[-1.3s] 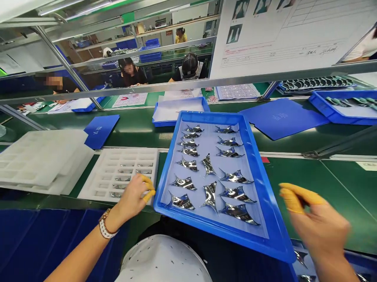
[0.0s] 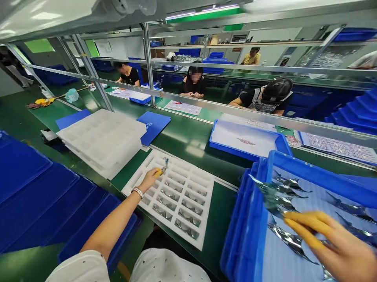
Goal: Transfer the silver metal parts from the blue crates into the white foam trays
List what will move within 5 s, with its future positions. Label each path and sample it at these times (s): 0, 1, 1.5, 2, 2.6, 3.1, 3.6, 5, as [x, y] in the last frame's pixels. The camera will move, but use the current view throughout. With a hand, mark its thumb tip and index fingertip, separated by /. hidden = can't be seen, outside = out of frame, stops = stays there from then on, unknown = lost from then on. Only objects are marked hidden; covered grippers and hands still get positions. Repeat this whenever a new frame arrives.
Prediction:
silver metal part: [166, 164] [144, 180] [145, 178] [146, 178] [158, 181] [167, 180] stops
silver metal part: hidden [184, 186] [186, 193] [187, 194] [189, 198] stops
silver metal part: [290, 240] [290, 240] [290, 240] [290, 240] [290, 240] [290, 240] [290, 240] [304, 233]
left hand: [163, 172]/[164, 175] [137, 185]/[138, 188] [140, 182]/[141, 185] [141, 182]/[142, 184] [150, 177]/[147, 179] unknown

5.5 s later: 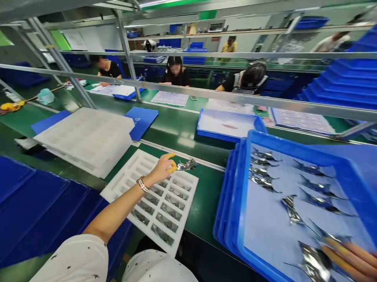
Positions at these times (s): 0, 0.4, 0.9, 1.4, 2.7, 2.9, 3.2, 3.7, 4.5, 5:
silver metal part: [187, 165] [149, 166] [152, 169] [152, 171] [163, 166] [167, 167] stops
silver metal part: [240, 210] [212, 192] [188, 177] [187, 179] hidden hidden hidden hidden [187, 173] [187, 173]
silver metal part: [341, 258] [341, 258] [341, 258] [341, 258] [341, 258] [341, 258] [341, 258] [341, 258] [341, 258] [350, 270]
silver metal part: hidden hidden hidden hidden hidden hidden hidden hidden outside [266, 217]
left hand: [174, 168]/[174, 169] [142, 172]/[144, 172] [144, 173]/[146, 172] [144, 174]/[146, 175] [146, 166]/[147, 160] [144, 170]/[146, 162] [145, 171]/[146, 162] [145, 171]/[147, 165] [243, 198]/[242, 200] [330, 259]/[325, 258]

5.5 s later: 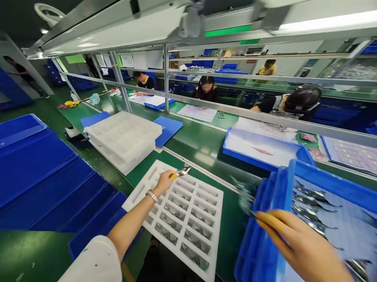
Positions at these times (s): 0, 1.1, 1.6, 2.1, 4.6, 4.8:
silver metal part: [183, 171] [156, 182] [160, 179] [169, 177] hidden hidden
silver metal part: [244, 197] [170, 170] hidden hidden hidden hidden
silver metal part: [359, 270] hidden hidden hidden [202, 178] [148, 169]
left hand: [176, 176]/[178, 178] [148, 184]/[149, 186] [152, 178]/[151, 181] [150, 176]/[153, 175] [195, 176]/[194, 174] [145, 173]/[144, 171]
right hand: [235, 207]/[230, 201] [176, 171]/[176, 176] [166, 177]/[167, 181] [174, 176]/[173, 180] unknown

